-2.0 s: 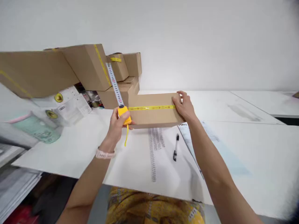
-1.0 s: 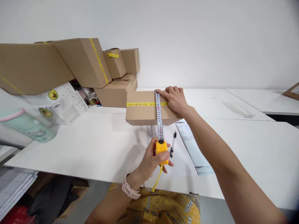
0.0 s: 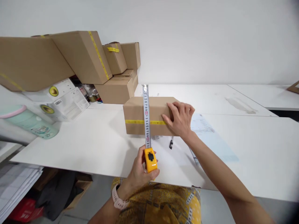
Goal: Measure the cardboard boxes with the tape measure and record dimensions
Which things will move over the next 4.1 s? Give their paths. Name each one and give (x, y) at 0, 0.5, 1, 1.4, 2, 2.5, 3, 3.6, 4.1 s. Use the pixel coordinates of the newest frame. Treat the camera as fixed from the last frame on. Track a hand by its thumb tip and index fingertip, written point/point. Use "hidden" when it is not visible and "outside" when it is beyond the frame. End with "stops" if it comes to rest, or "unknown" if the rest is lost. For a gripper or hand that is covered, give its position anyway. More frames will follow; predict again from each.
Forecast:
small cardboard box with yellow tape: (151, 116) (155, 117) (155, 117) (155, 117) (157, 107) stops
yellow tape measure: (150, 160) (155, 180) (154, 163) (141, 111) (149, 102) (147, 100) stops
black and clear pen: (171, 142) (171, 142) (171, 142) (174, 138) (177, 134) (178, 134) (176, 137) (168, 129) (176, 130)
left hand: (159, 169)/(151, 149) (159, 202)/(160, 168) (160, 175)/(151, 147) (145, 118)/(141, 99) (157, 112)/(153, 96) (161, 152)/(160, 132) (163, 151)/(161, 132) (160, 146)/(160, 134) (157, 144)/(160, 141)
right hand: (164, 114)/(165, 104) (202, 108)/(192, 102) (176, 150)/(172, 144) (168, 144)/(166, 143) (176, 144)/(172, 141) (180, 141)/(181, 134) (179, 135)/(176, 135) (167, 127)/(164, 127) (165, 132)/(170, 137)

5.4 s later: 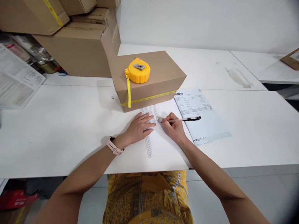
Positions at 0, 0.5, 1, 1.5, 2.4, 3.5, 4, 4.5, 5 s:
right hand: (161, 119)/(167, 124) (162, 120)/(168, 123) (165, 118)/(170, 122) (163, 119)/(168, 123) (162, 120)/(167, 123) (163, 120)/(167, 122) (164, 119)/(168, 122) (163, 119)/(168, 122) (183, 116)/(174, 108)

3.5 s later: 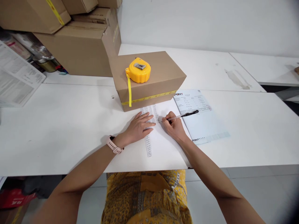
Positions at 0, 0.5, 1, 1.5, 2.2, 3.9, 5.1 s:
yellow tape measure: (139, 70) (139, 70) (139, 70) (139, 70) hidden (85, 78) (102, 87)
black and clear pen: (180, 116) (181, 116) (181, 116) (177, 122) (160, 136) stops
right hand: (163, 119)/(167, 122) (163, 119)/(168, 122) (163, 119)/(167, 122) (183, 116)/(174, 108) (184, 107)/(176, 106) (166, 61)/(168, 67) (175, 45)/(177, 57)

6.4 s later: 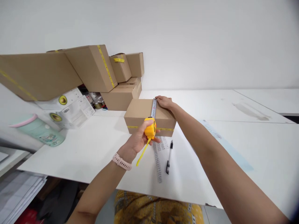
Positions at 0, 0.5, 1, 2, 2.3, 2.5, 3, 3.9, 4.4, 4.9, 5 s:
small cardboard box with yellow tape: (149, 115) (150, 114) (152, 115) (153, 113) (152, 113) (154, 113) (158, 105) (156, 104) (156, 104) (157, 112) (156, 115)
yellow tape measure: (150, 128) (151, 130) (147, 131) (140, 127) (127, 124) (125, 119) (155, 131) (163, 138) (163, 138) (154, 164) (155, 178)
left hand: (155, 120)/(155, 124) (155, 122)/(157, 126) (152, 128)/(152, 127) (147, 131)/(139, 119) (132, 123)/(127, 120) (132, 118)/(128, 114) (161, 135)/(155, 125) (171, 141)/(163, 132) (172, 143)/(162, 132) (163, 176)/(155, 150) (164, 194)/(156, 163)
right hand: (158, 97)/(155, 98) (154, 99)/(155, 100) (162, 89)/(161, 91) (169, 102)/(167, 103) (179, 107)/(175, 107) (174, 101)/(176, 97) (172, 87)/(169, 91) (167, 92)/(158, 89) (165, 93)/(159, 89) (170, 100)/(163, 95) (171, 109)/(163, 103)

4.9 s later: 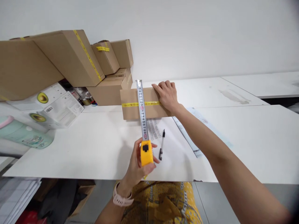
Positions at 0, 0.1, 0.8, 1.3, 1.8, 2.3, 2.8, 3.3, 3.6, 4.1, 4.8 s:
yellow tape measure: (146, 153) (148, 166) (159, 183) (130, 112) (135, 100) stops
black and clear pen: (162, 144) (162, 144) (162, 144) (164, 144) (174, 145) (176, 130) (169, 130) (171, 136) stops
left hand: (155, 162)/(147, 140) (156, 178)/(149, 152) (168, 201)/(156, 165) (139, 121)/(126, 100) (148, 117)/(150, 107) (155, 149)/(154, 128) (150, 141)/(153, 128) stops
right hand: (160, 90)/(152, 85) (162, 99)/(153, 93) (167, 154)/(160, 149) (163, 136)/(164, 131) (172, 135)/(169, 134) (163, 131)/(163, 138) (154, 135)/(156, 138) (152, 138)/(158, 141) stops

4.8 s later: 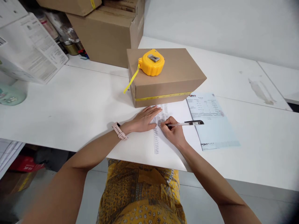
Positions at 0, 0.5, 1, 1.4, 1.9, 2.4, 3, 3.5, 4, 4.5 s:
black and clear pen: (182, 124) (183, 124) (184, 123) (187, 122) (184, 121) (183, 122) (184, 121) (184, 121) (184, 120) (200, 122)
right hand: (160, 123)/(166, 128) (161, 122)/(167, 127) (163, 123)/(167, 127) (164, 120)/(168, 122) (163, 121)/(169, 125) (162, 121)/(168, 125) (163, 121)/(169, 125) (164, 121)/(170, 125) (163, 121)/(170, 125) (178, 114)/(180, 118)

